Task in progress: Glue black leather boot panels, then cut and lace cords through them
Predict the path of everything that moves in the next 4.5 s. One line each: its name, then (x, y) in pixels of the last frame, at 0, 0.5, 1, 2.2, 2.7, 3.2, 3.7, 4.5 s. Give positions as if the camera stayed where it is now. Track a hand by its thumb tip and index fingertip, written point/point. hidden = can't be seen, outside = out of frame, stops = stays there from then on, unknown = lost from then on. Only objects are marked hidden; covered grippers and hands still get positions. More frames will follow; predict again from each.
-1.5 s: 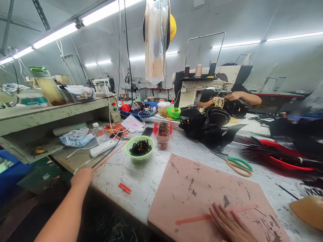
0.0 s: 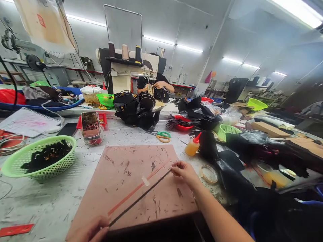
long black braided cord: (140, 198) (140, 189) (141, 191) hidden (145, 174) (150, 186) (147, 186) (142, 179)
roll of masking tape: (208, 175) (208, 175) (208, 175) (208, 175) (181, 181) (166, 197) (168, 194) (178, 194)
right hand: (170, 167)/(171, 167) (173, 159)/(172, 159) (175, 160)/(174, 156) (188, 161)/(188, 159) (172, 183)/(177, 184) (151, 200)/(154, 201) (156, 195)/(155, 199) (157, 194)/(157, 197)

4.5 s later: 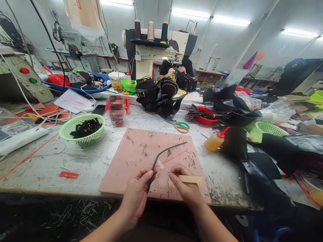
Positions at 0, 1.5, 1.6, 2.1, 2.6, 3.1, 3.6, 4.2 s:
long black braided cord: (157, 158) (155, 156) (158, 162) (162, 162) (166, 165) (173, 168) (174, 182) (151, 168)
roll of masking tape: (190, 179) (182, 179) (183, 180) (180, 183) (180, 180) (180, 178) (181, 175) (179, 177)
left hand: (154, 171)/(153, 172) (161, 178)/(162, 183) (161, 176)/(162, 180) (157, 173)/(155, 178) (161, 173)/(152, 176) (160, 175)/(159, 179) (160, 176)/(166, 177) (160, 180)/(155, 188)
right hand: (170, 174)/(170, 177) (163, 171)/(167, 170) (164, 172)/(168, 170) (160, 175)/(166, 171) (161, 176)/(157, 175) (159, 175)/(159, 177) (159, 178)/(153, 177) (157, 176)/(162, 182)

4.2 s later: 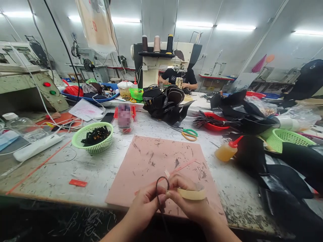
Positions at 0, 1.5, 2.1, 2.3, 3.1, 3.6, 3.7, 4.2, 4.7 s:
long black braided cord: (160, 180) (138, 154) (138, 160) (138, 160) hidden hidden hidden hidden (154, 189)
short black cord piece: hidden hidden hidden hidden (146, 156) (131, 138) (123, 147) stops
roll of masking tape: (192, 194) (172, 157) (172, 157) (172, 157) (172, 157) (171, 155) (169, 153) (179, 186) (194, 185)
green and yellow scissors: (187, 134) (180, 162) (158, 193) (158, 193) (183, 141) (183, 136) stops
left hand: (170, 195)/(165, 203) (136, 171)/(137, 173) (136, 172)/(136, 176) (136, 172)/(136, 176) (128, 152)/(130, 152) (130, 147)/(130, 147) (144, 157)/(144, 158) (168, 188)/(164, 193) (154, 184)/(158, 194)
right hand: (167, 190)/(172, 196) (177, 166)/(173, 154) (158, 207)/(152, 193) (157, 207)/(151, 193) (180, 142)/(184, 136) (175, 160)/(177, 161) (174, 167)/(174, 166) (167, 189)/(169, 187) (172, 178)/(173, 182)

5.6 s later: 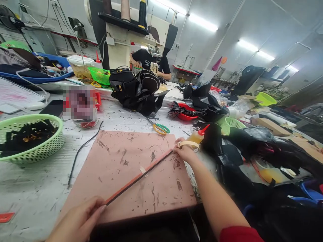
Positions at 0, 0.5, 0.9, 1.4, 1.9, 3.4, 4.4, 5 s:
long black braided cord: (140, 178) (140, 180) (142, 183) (144, 181) (140, 171) (106, 171) (125, 175) (124, 187)
roll of masking tape: (189, 145) (187, 145) (187, 149) (188, 150) hidden (125, 186) (134, 186) (133, 189)

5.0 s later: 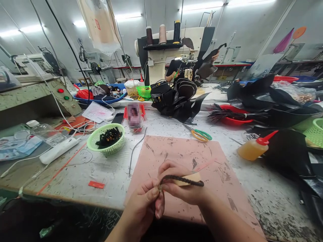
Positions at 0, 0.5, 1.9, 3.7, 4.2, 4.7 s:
long black braided cord: (177, 178) (178, 182) (140, 172) (135, 185) (130, 192) (111, 191)
short black cord piece: hidden hidden hidden hidden (149, 158) (134, 151)
roll of masking tape: (188, 179) (185, 180) (191, 155) stops
green and yellow scissors: (198, 134) (198, 134) (199, 135) (179, 185) (158, 138) (147, 127)
left hand: (162, 187)/(161, 195) (164, 187)/(164, 190) (154, 172)/(150, 179) (138, 163)/(141, 157) (133, 178)/(140, 171) (107, 178)/(114, 178)
right hand: (162, 186)/(160, 189) (161, 181)/(165, 185) (201, 143)/(200, 129) (178, 192)/(174, 193) (152, 143)/(155, 132) (144, 124)/(146, 123)

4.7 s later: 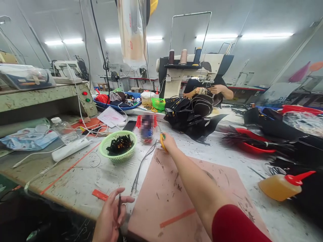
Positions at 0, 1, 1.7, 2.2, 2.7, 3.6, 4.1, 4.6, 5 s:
long black braided cord: (120, 205) (184, 223) (193, 211) (188, 208) (196, 207) (173, 174) (166, 166) (175, 177) (190, 185)
roll of masking tape: (210, 177) (210, 177) (210, 177) (210, 177) (210, 177) (210, 177) (204, 174) (219, 182) (210, 201)
green and yellow scissors: (162, 139) (245, 191) (266, 196) (254, 182) (244, 182) (239, 164) (241, 174) stops
left hand: (119, 189)/(124, 189) (162, 230)/(160, 232) (157, 231)/(153, 232) unknown
right hand: (158, 135)/(159, 134) (224, 190)/(224, 171) (246, 191)/(249, 179) (242, 184)/(241, 171) (244, 186)/(239, 173) (235, 167)/(241, 159) (205, 187)/(202, 188) (200, 184)/(206, 185) (199, 192)/(201, 198)

